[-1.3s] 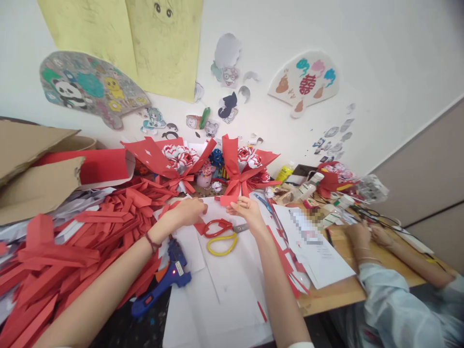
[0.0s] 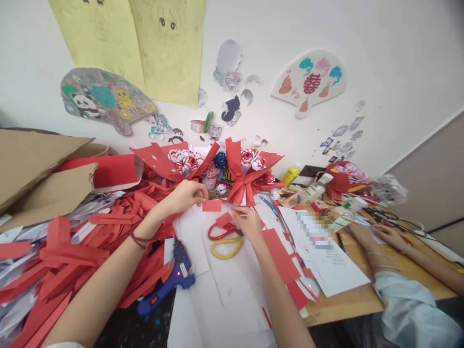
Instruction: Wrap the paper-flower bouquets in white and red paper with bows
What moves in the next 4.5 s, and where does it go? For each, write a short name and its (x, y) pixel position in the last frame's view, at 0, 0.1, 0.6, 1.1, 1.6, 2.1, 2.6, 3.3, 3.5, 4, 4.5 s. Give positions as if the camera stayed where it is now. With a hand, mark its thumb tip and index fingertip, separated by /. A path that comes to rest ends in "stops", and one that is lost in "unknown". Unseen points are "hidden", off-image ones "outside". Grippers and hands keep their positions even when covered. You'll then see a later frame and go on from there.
small red paper piece: (212, 206) (214, 205) (226, 206) stops
left hand: (206, 199)/(206, 201) (209, 200)/(209, 201) (229, 211)/(229, 202) (232, 205)/(230, 198) (235, 207)/(233, 202) (233, 206)/(234, 205) (233, 207)/(234, 207) (234, 207)/(234, 206) (234, 208)/(235, 207) (230, 205)/(232, 206) (230, 205)/(231, 206)
right hand: (233, 210)/(233, 207) (234, 205)/(232, 203) (231, 205)/(228, 211) (242, 201)/(235, 203) (238, 205)/(237, 204) (238, 206)/(238, 203) (238, 208)/(240, 207) (239, 207)/(240, 207) (239, 206)/(241, 207) (234, 207)/(236, 206) (233, 208)/(234, 210)

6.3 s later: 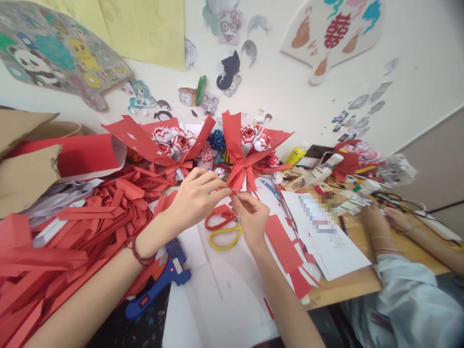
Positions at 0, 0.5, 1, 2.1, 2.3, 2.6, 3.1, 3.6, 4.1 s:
small red paper piece: (233, 193) (235, 197) (234, 194) (236, 194) (239, 194) stops
left hand: (224, 192)/(231, 193) (226, 201)/(232, 200) (226, 196)/(227, 192) (223, 195)/(225, 193) (226, 197)/(229, 194) (227, 197)/(235, 194) (227, 201)/(242, 194) (229, 205)/(243, 198) (227, 203)/(232, 198)
right hand: (234, 197)/(232, 197) (235, 199)/(234, 199) (236, 199)/(238, 197) (240, 198)/(243, 201) (242, 198)/(244, 201) (243, 198)/(246, 201) (245, 197)/(246, 197) (247, 198)/(246, 197) (250, 197)/(248, 197)

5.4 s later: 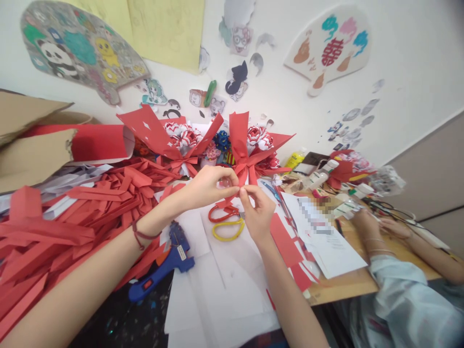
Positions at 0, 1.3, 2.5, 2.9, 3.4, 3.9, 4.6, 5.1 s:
left hand: (239, 189)/(238, 190) (233, 200)/(240, 208) (236, 183)/(234, 184) (238, 185)/(236, 185) (232, 184)/(228, 189) (229, 190)/(229, 192) (233, 187)/(233, 192) (234, 185)/(234, 190)
right hand: (243, 190)/(239, 192) (243, 187)/(240, 190) (249, 184)/(259, 172) (243, 187)/(241, 185) (239, 189)/(238, 189) (238, 191)/(234, 189) stops

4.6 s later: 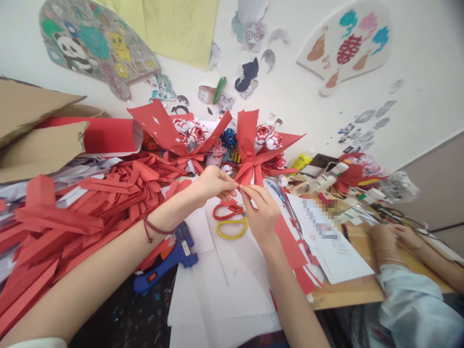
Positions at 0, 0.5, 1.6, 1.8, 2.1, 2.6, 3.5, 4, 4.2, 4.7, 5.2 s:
right hand: (246, 192)/(239, 188) (247, 194)/(239, 188) (246, 192)/(243, 190) (245, 192)/(243, 187) (245, 193)/(242, 188) (246, 192)/(243, 188) (245, 192)/(244, 188) (257, 183)/(254, 177) (246, 190)/(241, 183) (238, 196)/(239, 189) (243, 193)/(242, 186)

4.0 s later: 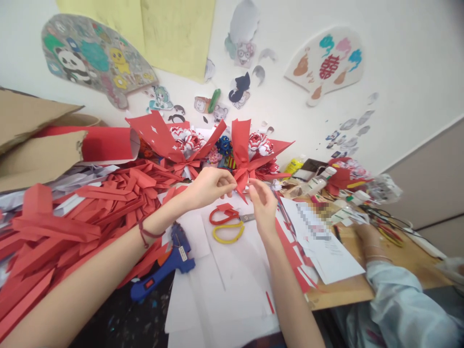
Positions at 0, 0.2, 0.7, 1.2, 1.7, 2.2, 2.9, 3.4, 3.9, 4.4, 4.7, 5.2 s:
small red paper piece: (241, 191) (239, 193) (239, 194) (242, 193) (243, 193) (241, 191) (245, 192) (251, 191) (250, 186) (249, 187) (249, 189) (242, 186)
left hand: (238, 187)/(237, 190) (239, 190)/(239, 192) (239, 189)/(237, 193) (236, 186)/(237, 190) (236, 183)/(237, 186) (237, 188)/(238, 191) (237, 186)/(238, 188) (234, 192)/(236, 192) (232, 190)/(236, 191) (229, 189)/(235, 191) (228, 190)/(236, 192) (222, 186)/(230, 189)
right hand: (251, 187)/(249, 182) (241, 194)/(236, 187) (234, 200)/(235, 193) (238, 197)/(237, 191) (237, 197)/(239, 187) (241, 194)/(240, 191) (241, 197)/(244, 187) (248, 196)/(253, 184) (252, 191)/(251, 191) (255, 192)/(256, 190) (255, 194)/(254, 192) (239, 199)/(247, 178)

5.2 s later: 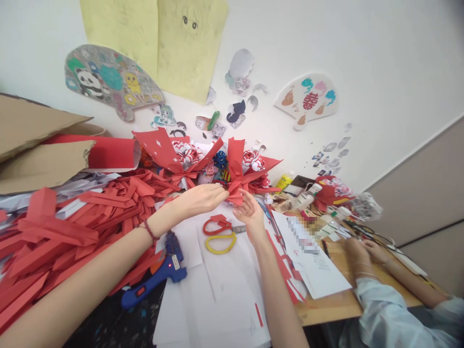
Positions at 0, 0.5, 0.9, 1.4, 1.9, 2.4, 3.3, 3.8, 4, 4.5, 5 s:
small red paper piece: (236, 198) (236, 200) (236, 200) (237, 201) (235, 205) (236, 208) (220, 227) (218, 233) (219, 231) (217, 230) (211, 235)
blue hot glue gun: (167, 267) (167, 267) (167, 267) (167, 267) (167, 267) (167, 267) (168, 265) (168, 263) (165, 263) (143, 278) (149, 282)
left hand: (218, 197)/(224, 200) (220, 200)/(225, 203) (227, 203)/(227, 200) (227, 202)/(227, 201) (229, 206)/(224, 207) (224, 186)/(218, 192) (154, 288)/(151, 279) (150, 286)/(153, 263) (138, 289)/(147, 260) (117, 306)/(137, 272) (122, 310)/(142, 277)
right hand: (233, 210)/(240, 191) (234, 205)/(236, 195) (236, 204)/(237, 196) (234, 206)/(237, 196) (232, 208)/(231, 205) (237, 205)/(234, 205) (218, 229)/(217, 224) (210, 234)/(209, 231) (212, 231)/(210, 228) (211, 232)/(209, 227) (207, 239)/(203, 233)

